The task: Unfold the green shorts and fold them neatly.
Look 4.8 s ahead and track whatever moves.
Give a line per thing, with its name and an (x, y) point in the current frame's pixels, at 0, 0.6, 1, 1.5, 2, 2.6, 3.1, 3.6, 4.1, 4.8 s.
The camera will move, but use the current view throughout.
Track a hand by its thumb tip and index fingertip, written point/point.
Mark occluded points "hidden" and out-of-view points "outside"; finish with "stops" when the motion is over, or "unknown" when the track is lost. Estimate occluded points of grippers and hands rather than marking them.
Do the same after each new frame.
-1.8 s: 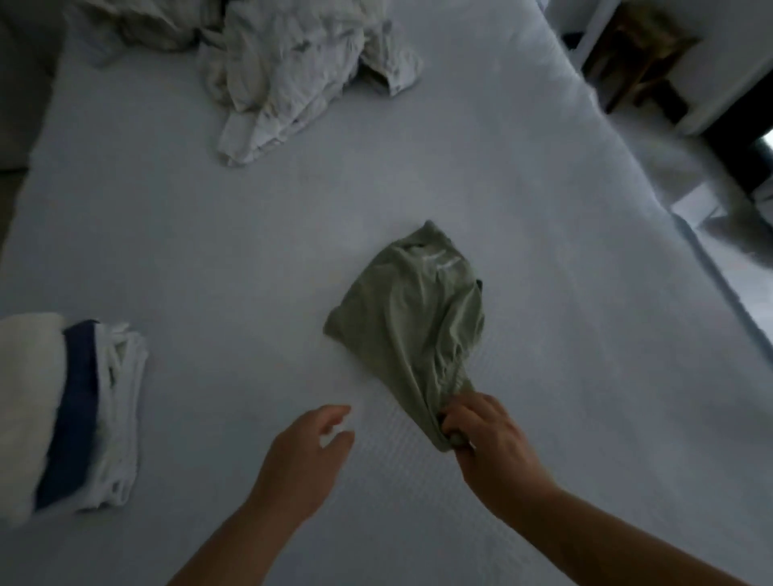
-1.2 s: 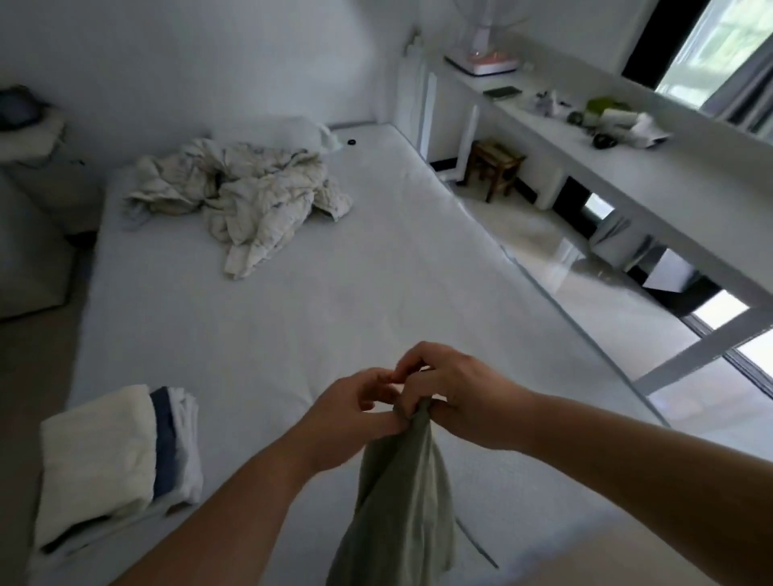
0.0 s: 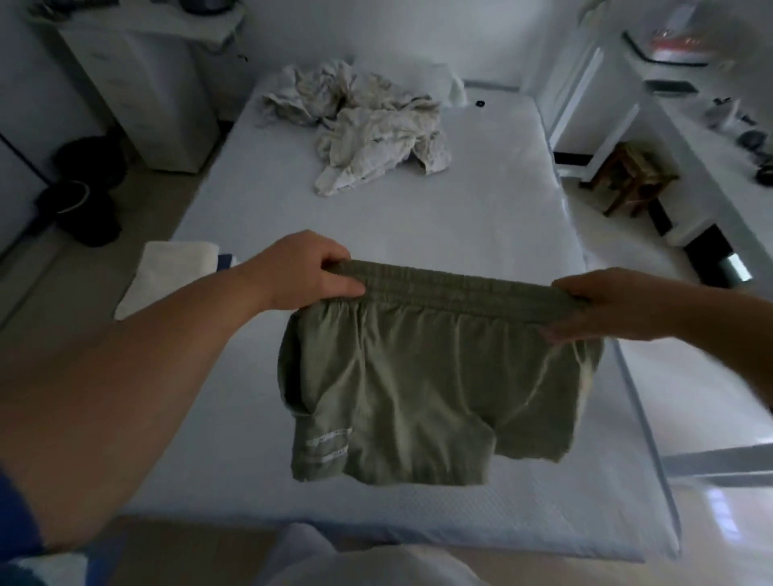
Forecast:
green shorts: (429, 375) (372, 328) (380, 335) (413, 352) (388, 384) (383, 384) (425, 431) (514, 414) (573, 344) (481, 360)
left hand: (366, 287)/(338, 292) (319, 229)/(305, 235) (270, 226)/(256, 234) (309, 252)/(328, 267) (313, 269)/(271, 294) (266, 298)/(284, 308) (360, 340)/(368, 321) (433, 357)/(447, 358) (507, 249)/(517, 246) (400, 322)/(415, 313)
right hand: (536, 333)/(546, 324) (490, 324)/(497, 313) (500, 311)/(527, 314) (557, 357)/(568, 359) (538, 349)/(521, 349) (515, 400)/(496, 390) (559, 414)/(543, 407) (608, 434)/(614, 437) (709, 337)/(694, 324) (461, 440)/(463, 442)

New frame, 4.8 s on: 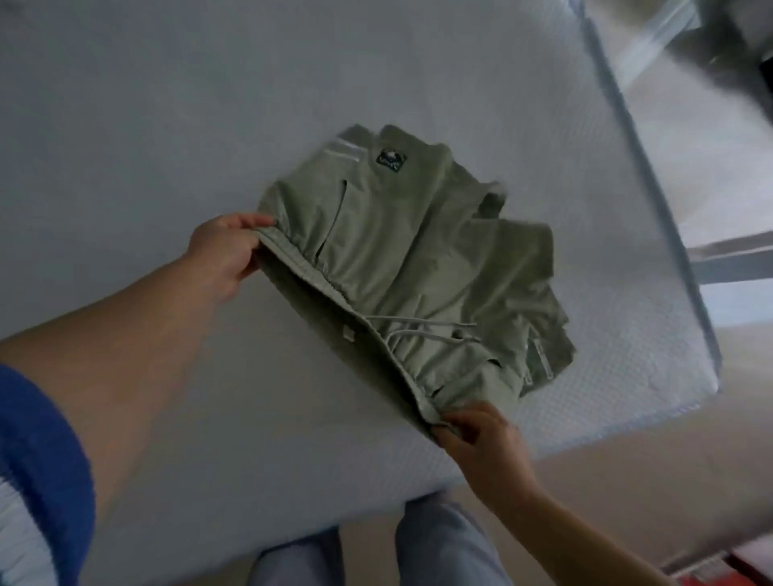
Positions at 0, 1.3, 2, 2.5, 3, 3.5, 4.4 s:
green shorts: (423, 272) (248, 341) (229, 341) (250, 358) (232, 405) (139, 431) (227, 332)
left hand: (252, 250)/(270, 225) (145, 354)/(141, 367) (121, 363)/(113, 368) (207, 475)/(210, 478) (159, 531)/(155, 535) (105, 549)/(97, 514) (107, 354)/(105, 347)
right hand: (422, 430)/(427, 423) (300, 439)/(309, 409) (285, 395)/(290, 351) (363, 501)/(341, 439) (329, 517)/(327, 512) (266, 437)/(257, 442) (229, 254)/(221, 239)

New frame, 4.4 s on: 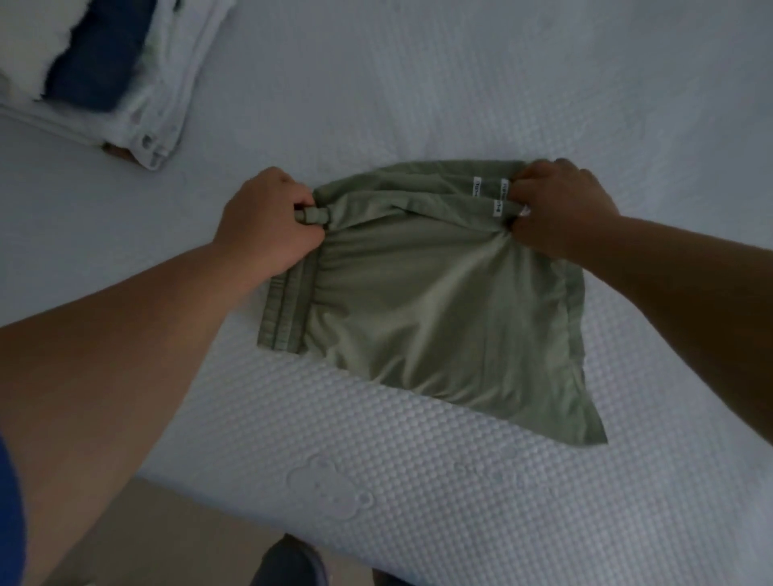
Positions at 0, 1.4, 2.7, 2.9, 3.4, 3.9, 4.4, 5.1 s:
green shorts: (441, 296) outside (383, 262) (393, 265) (386, 254) (385, 261) (390, 270) (375, 281)
left hand: (317, 226)/(316, 214) (39, 566)/outside (345, 214)/(348, 169) (344, 235)/(338, 175) (362, 365)/(371, 342) (437, 424)/(430, 414) (435, 384)/(434, 422) (410, 454)/(425, 438)
right hand: (507, 215)/(502, 189) outside (400, 258)/(411, 216) (466, 231)/(505, 187) (441, 416)/(458, 405) (468, 414)/(462, 418) (436, 448)/(445, 432) (442, 478)/(435, 433)

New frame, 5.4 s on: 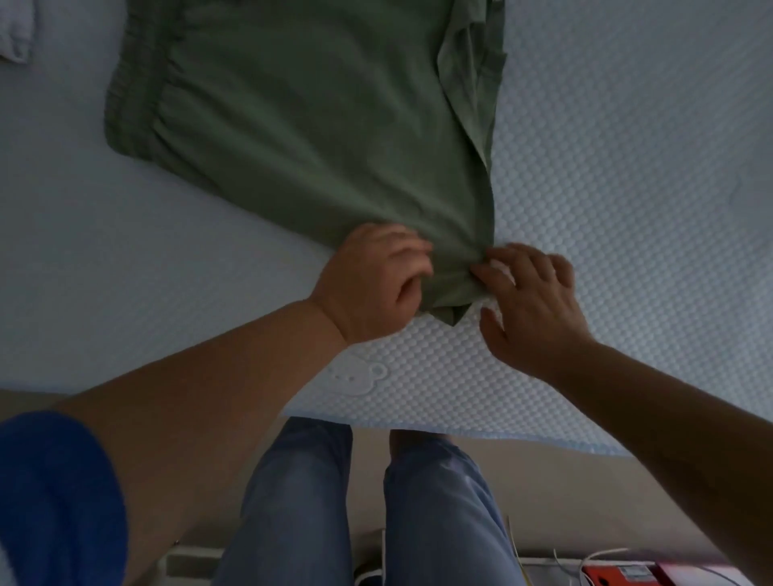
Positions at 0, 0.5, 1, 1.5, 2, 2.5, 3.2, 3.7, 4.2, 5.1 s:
green shorts: (326, 121) (324, 86) (325, 99) (317, 102) (393, 163) (395, 153) (326, 51) (313, 70) (315, 77) (312, 77)
left hand: (414, 280)/(416, 284) (392, 197)/(379, 112) (375, 256)/(384, 225) (412, 216)/(411, 180) (486, 54)/outside outside (426, 100)/(415, 115) (408, 122)/(397, 153) (415, 101)/(405, 123) (425, 82)/(420, 112)
right hand: (483, 314)/(479, 273) (410, 114)/(428, 53) (408, 291)/(422, 262) (432, 321)/(432, 270) (427, 325)/(424, 278) (434, 306)/(426, 278) (450, 139)/(426, 147) (433, 153)/(441, 122) (486, 148)/(481, 165) (479, 77)/(493, 84)

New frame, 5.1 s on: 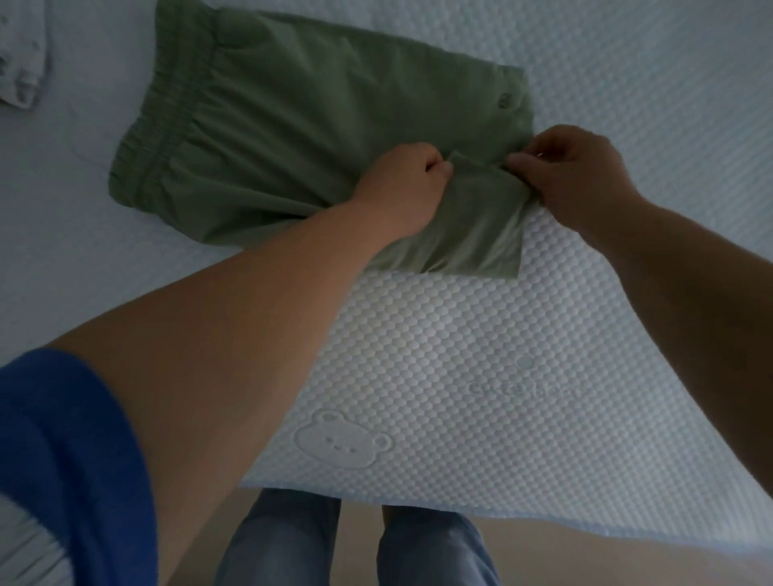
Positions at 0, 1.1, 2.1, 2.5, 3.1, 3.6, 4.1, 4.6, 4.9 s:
green shorts: (332, 139) (330, 138) (199, 109) (204, 109) (198, 119) (195, 118) (210, 129) (246, 221) (184, 250)
left hand: (447, 151)/(439, 177) (457, 274)/(444, 172) (160, 115)/(136, 69) (102, 113)/(46, 36) (257, 248)/(219, 153) (219, 190)/(173, 101) (128, 160)/(102, 164) (187, 272)/(191, 259) (98, 288)/(133, 262)
right hand: (502, 150)/(516, 158) (467, 174)/(486, 175) (204, 227)/(235, 182) (241, 315)/(230, 237) (281, 25)/(286, 36) (225, 98)/(240, 30) (251, 218)/(305, 213) (280, 313)/(305, 300) (241, 339)/(267, 301)

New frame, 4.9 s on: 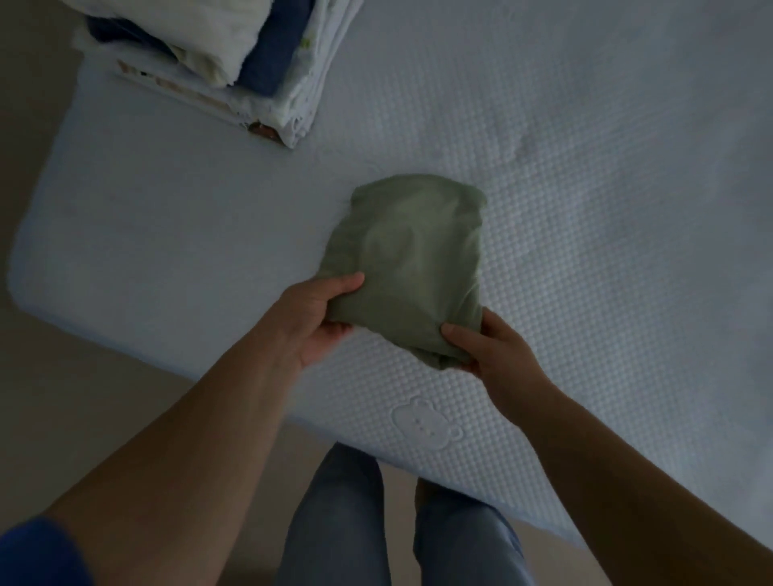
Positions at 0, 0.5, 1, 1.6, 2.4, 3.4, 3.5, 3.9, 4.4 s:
green shorts: (411, 266) (233, 54) outside outside outside outside (175, 19) outside hidden
stack of folded white and navy clothes: (217, 51) (217, 51) (217, 51) (217, 51) (217, 51) (258, 185) (245, 225) (179, 321) (145, 518)
left hand: (366, 277)/(370, 265) (121, 99)/(148, 51) outside outside outside outside/(130, 0) outside/(112, 25) outside unknown
right hand: (437, 326)/(441, 307) (346, 140)/(363, 100) outside outside outside outside/(271, 56) (191, 22)/(266, 83) unknown

